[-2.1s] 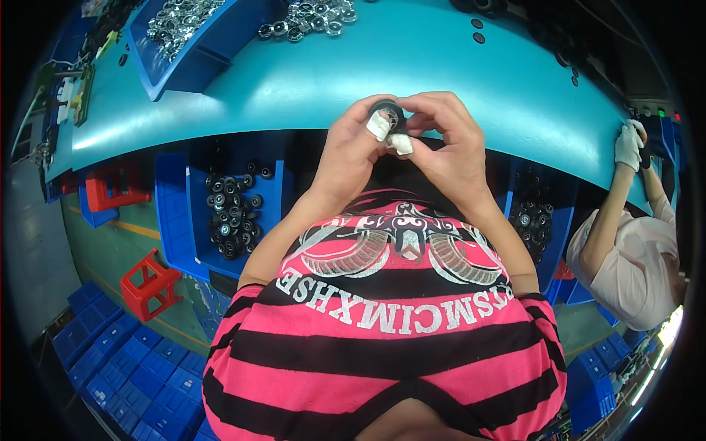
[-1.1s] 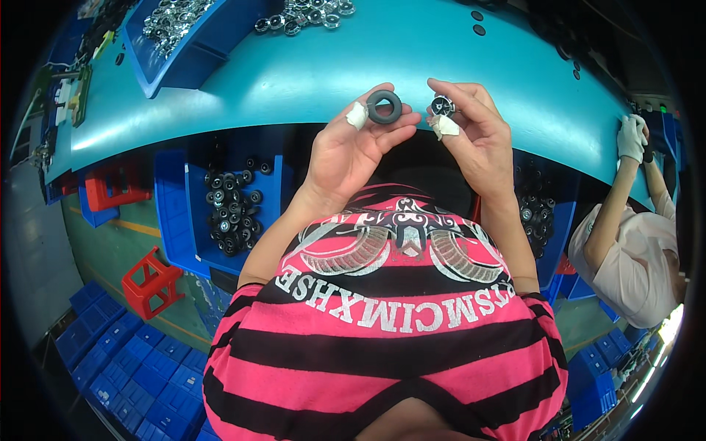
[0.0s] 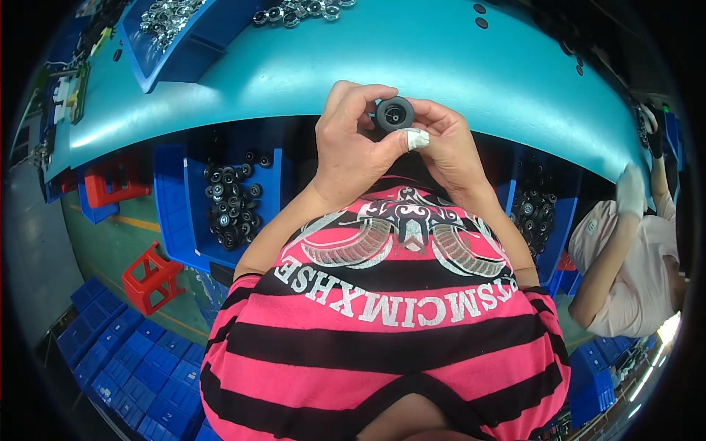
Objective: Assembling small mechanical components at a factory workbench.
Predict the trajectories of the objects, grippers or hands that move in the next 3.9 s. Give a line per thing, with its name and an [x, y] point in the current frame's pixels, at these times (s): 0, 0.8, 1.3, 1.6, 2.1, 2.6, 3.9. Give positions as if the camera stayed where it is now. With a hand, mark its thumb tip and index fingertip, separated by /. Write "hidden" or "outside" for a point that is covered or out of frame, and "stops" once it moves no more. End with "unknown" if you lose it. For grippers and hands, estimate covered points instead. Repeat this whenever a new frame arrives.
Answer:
black rubber tire: [394, 115] [395, 105] [380, 109] [376, 109] [382, 108] [390, 106] [392, 106]
left hand: [419, 137]/[393, 97] [400, 124]/[399, 84] [379, 105]/[390, 94] [382, 104]/[390, 93] [386, 108]/[394, 92] [391, 127]/[391, 86] [395, 128]/[397, 85]
right hand: [402, 133]/[394, 105] [409, 125]/[416, 99] [399, 134]/[395, 104] [392, 134]/[390, 106] [400, 129]/[393, 106] [405, 116]/[395, 99] [405, 112]/[400, 100]

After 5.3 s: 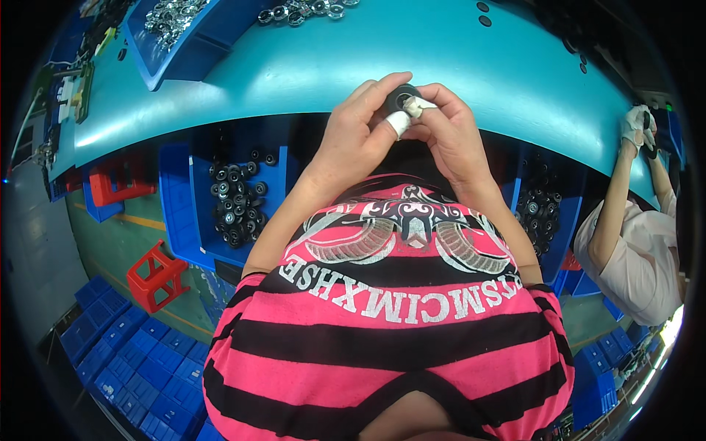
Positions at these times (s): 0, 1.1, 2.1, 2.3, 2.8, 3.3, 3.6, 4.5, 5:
black rubber tire: [404, 100] [225, 192] hidden hidden hidden hidden hidden hidden hidden
chrome wheel hub: [405, 103] [225, 192] hidden hidden hidden hidden hidden hidden hidden
black rubber tire: hidden outside [378, 103] [377, 104] [363, 117] [360, 120] [359, 122] [375, 119] [381, 116]
left hand: [396, 120]/[406, 81] [232, 201]/[218, 180] [388, 131]/[375, 81] [384, 132]/[375, 82] [380, 143]/[360, 98] [376, 146]/[358, 100] [377, 148]/[357, 100] [381, 137]/[366, 107] [386, 136]/[376, 101]
right hand: [414, 104]/[403, 96] [502, 9]/outside [401, 103]/[386, 87] [399, 104]/[386, 87] [400, 4]/outside outside [381, 3]/outside [411, 144]/[401, 115] [409, 142]/[400, 112]

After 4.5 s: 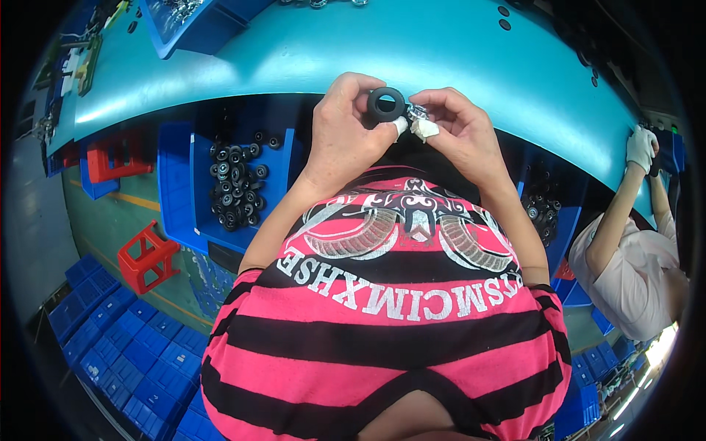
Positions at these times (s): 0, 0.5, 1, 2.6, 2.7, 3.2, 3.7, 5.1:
chrome wheel hub: [416, 114] [418, 111] [422, 112] [438, 108] [438, 108] [437, 105] [430, 110] [437, 97]
left hand: [390, 123]/[378, 92] [395, 123]/[388, 87] [399, 123]/[393, 84] [392, 124]/[404, 75] [390, 122]/[403, 75] [363, 86]/[396, 73] [373, 94]/[403, 78] [373, 92]/[402, 78]
right hand: [420, 133]/[412, 103] [418, 130]/[412, 100] [422, 130]/[415, 100] [435, 126]/[438, 95] [435, 126]/[438, 94] [436, 126]/[438, 92] [428, 129]/[434, 97] [437, 118]/[438, 85]

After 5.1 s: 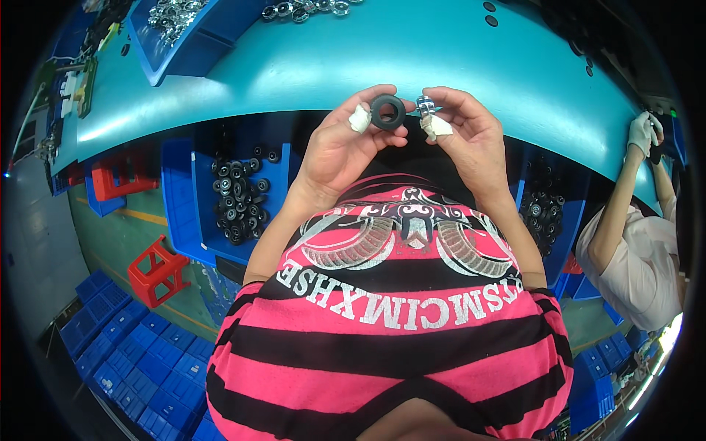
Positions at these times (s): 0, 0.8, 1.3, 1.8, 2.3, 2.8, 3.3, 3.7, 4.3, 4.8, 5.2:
black rubber tire: [387, 112] [381, 109] [378, 110] [386, 115] [396, 116] [400, 103] [401, 107] [401, 112] [401, 112] [395, 109] [394, 112]
chrome wheel hub: [426, 106] [402, 113] [386, 118] [391, 117] [399, 117] [403, 104] [404, 108] [402, 114] [402, 113] [396, 110] [394, 111]
left hand: [360, 107]/[390, 89] [390, 117]/[394, 97] [383, 112]/[389, 97] [384, 108]/[396, 96] [399, 139]/[405, 93] [401, 127]/[400, 84] [394, 127]/[403, 91] [389, 127]/[404, 93] [394, 136]/[409, 94] [398, 131]/[400, 86] [398, 129]/[400, 88]
right hand: [426, 127]/[425, 93] [402, 133]/[394, 107] [397, 140]/[393, 111] [403, 136]/[399, 112] [405, 119]/[400, 107] [408, 107]/[401, 100] [407, 114]/[402, 103] [404, 118]/[400, 107] [406, 119]/[400, 109] [408, 116]/[399, 110] [420, 107]/[400, 113]

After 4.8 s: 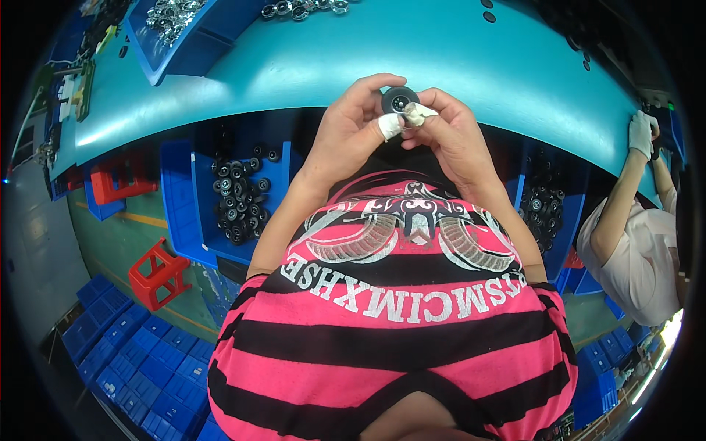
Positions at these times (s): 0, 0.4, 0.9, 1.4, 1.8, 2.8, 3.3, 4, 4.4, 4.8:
black rubber tire: [399, 104] [399, 107] [399, 111] [394, 116] [390, 119] [246, 172] hidden hidden hidden hidden
chrome wheel hub: [400, 105] [399, 106] [394, 112] [396, 114] [392, 118] [246, 172] hidden hidden hidden hidden
black rubber tire: hidden hidden hidden hidden hidden hidden [448, 18] [344, 107] [348, 110] [355, 107]
chrome wheel hub: hidden hidden hidden hidden hidden hidden hidden hidden [369, 19] [401, 88]
left hand: [403, 125]/[404, 81] [403, 123]/[404, 83] [409, 131]/[398, 96] [405, 131]/[397, 101] [398, 133]/[394, 104] [253, 181]/[241, 162] [373, 130]/[374, 102] [370, 126]/[349, 86] [369, 124]/[353, 92] [319, 104]/[364, 89]
right hand: [412, 110]/[403, 105] [424, 102]/[405, 108] [431, 102]/[412, 98] [419, 113]/[402, 113] [406, 124]/[395, 117] [505, 12]/[513, 2] [450, 39]/[455, 5] [343, 40]/[334, 20] [349, 48]/[345, 32] [404, 94]/[393, 75]

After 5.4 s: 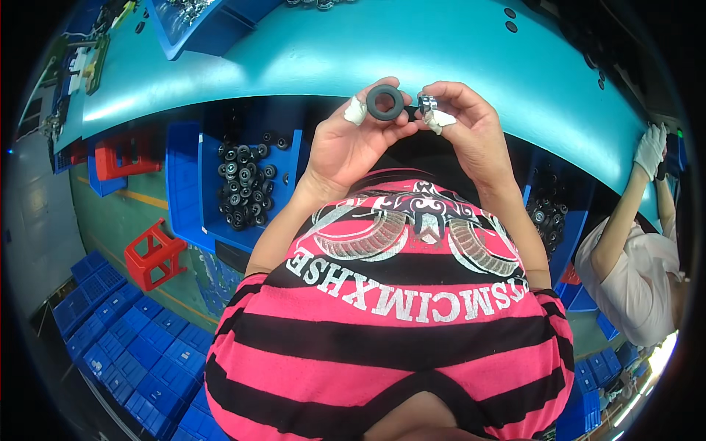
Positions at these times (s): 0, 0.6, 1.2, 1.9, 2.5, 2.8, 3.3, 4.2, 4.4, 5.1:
left hand: [354, 100]/[394, 83] [355, 98]/[391, 79] [358, 99]/[388, 76] [347, 89]/[383, 99] [348, 91]/[383, 99] [347, 91]/[383, 96] [347, 96]/[377, 80] [358, 105]/[375, 84] [355, 104]/[378, 93] [353, 97]/[385, 80]

